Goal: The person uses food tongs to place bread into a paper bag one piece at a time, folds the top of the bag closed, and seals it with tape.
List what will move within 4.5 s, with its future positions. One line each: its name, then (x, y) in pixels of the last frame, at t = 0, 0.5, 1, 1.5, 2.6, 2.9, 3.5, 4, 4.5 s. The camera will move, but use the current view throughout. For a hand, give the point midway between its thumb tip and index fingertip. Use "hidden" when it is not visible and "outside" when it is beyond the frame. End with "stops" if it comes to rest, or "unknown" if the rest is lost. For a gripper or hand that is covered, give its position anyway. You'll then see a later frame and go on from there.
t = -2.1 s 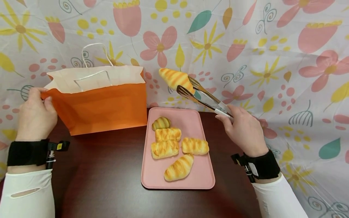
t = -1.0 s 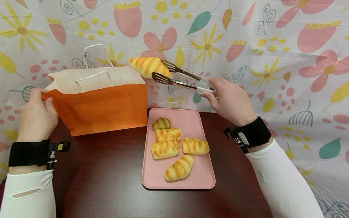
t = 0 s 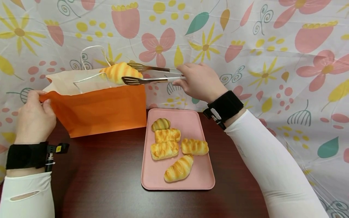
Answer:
metal food tongs with white handles: (161, 74) (150, 71) (149, 70) (147, 72) (126, 74) (120, 75) (118, 79) (116, 83) (116, 82)
large golden striped croissant: (121, 73) (109, 73) (109, 73) (108, 77) (99, 90) (93, 93) hidden hidden hidden
right hand: (181, 78) (168, 73) (164, 69) (162, 71) (139, 73) (134, 72) (130, 72) (128, 75) (129, 76)

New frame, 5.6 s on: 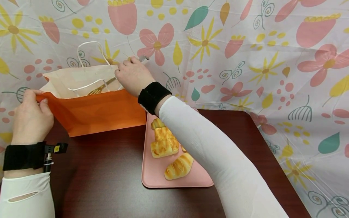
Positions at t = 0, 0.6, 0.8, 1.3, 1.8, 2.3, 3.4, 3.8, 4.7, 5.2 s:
metal food tongs with white handles: (115, 81) (115, 79) (116, 79) (119, 75) (125, 72) (135, 68) (159, 69) (171, 75) (193, 93) (195, 114)
right hand: (128, 75) (128, 74) (129, 74) (132, 72) (136, 70) (146, 66) (174, 71) (185, 77) (206, 97) (205, 116)

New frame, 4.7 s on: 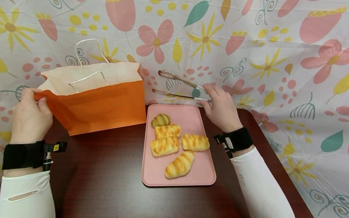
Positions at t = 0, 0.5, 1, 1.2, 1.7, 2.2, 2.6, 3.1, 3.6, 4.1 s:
metal food tongs with white handles: (194, 91) (196, 112) (192, 119) stops
small dark striped croissant: (160, 121) (160, 121) (160, 121) (162, 120) (164, 117) (165, 116) (164, 116) (166, 114) stops
right hand: (206, 96) (206, 114) (202, 120) (202, 120) (203, 119) stops

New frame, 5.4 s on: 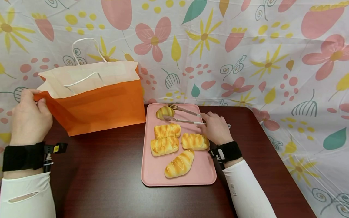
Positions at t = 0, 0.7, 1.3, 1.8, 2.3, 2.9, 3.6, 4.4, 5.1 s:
metal food tongs with white handles: (194, 118) (194, 118) (194, 117) (195, 114) (197, 112) (198, 109) (198, 105) (199, 101) (198, 97)
small dark striped croissant: (165, 113) (165, 112) (165, 111) (165, 108) (165, 104) (165, 99) (164, 93) (162, 86) (159, 79)
right hand: (205, 120) (204, 120) (205, 119) (207, 117) (208, 115) (209, 112) (210, 109) (211, 106) (211, 102)

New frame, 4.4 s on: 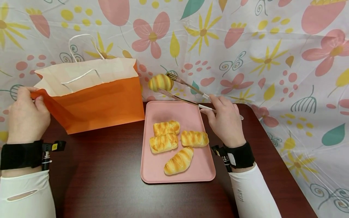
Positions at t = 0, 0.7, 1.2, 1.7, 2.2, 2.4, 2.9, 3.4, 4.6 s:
metal food tongs with white handles: (198, 99) (197, 94) (190, 86) (176, 74) (163, 64) (158, 61) (148, 54) (135, 57) (122, 66)
small dark striped croissant: (161, 83) (157, 76) (146, 69) (130, 62) (119, 61) (115, 62) (111, 62) (112, 72) (111, 80)
right hand: (211, 103) (210, 99) (203, 91) (189, 78) (177, 67) (172, 63) (161, 52) (151, 49) (135, 57)

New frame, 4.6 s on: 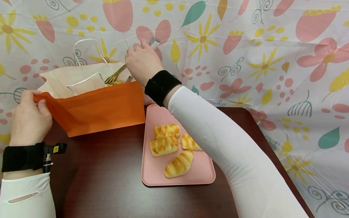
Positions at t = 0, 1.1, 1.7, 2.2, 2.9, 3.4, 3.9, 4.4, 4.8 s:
metal food tongs with white handles: (125, 70) (130, 73) (132, 71) (139, 68) (154, 64) (172, 66) (184, 67) (193, 74) (201, 86)
right hand: (138, 61) (145, 67) (146, 67) (152, 67) (165, 62) (184, 64) (196, 67) (205, 75) (213, 88)

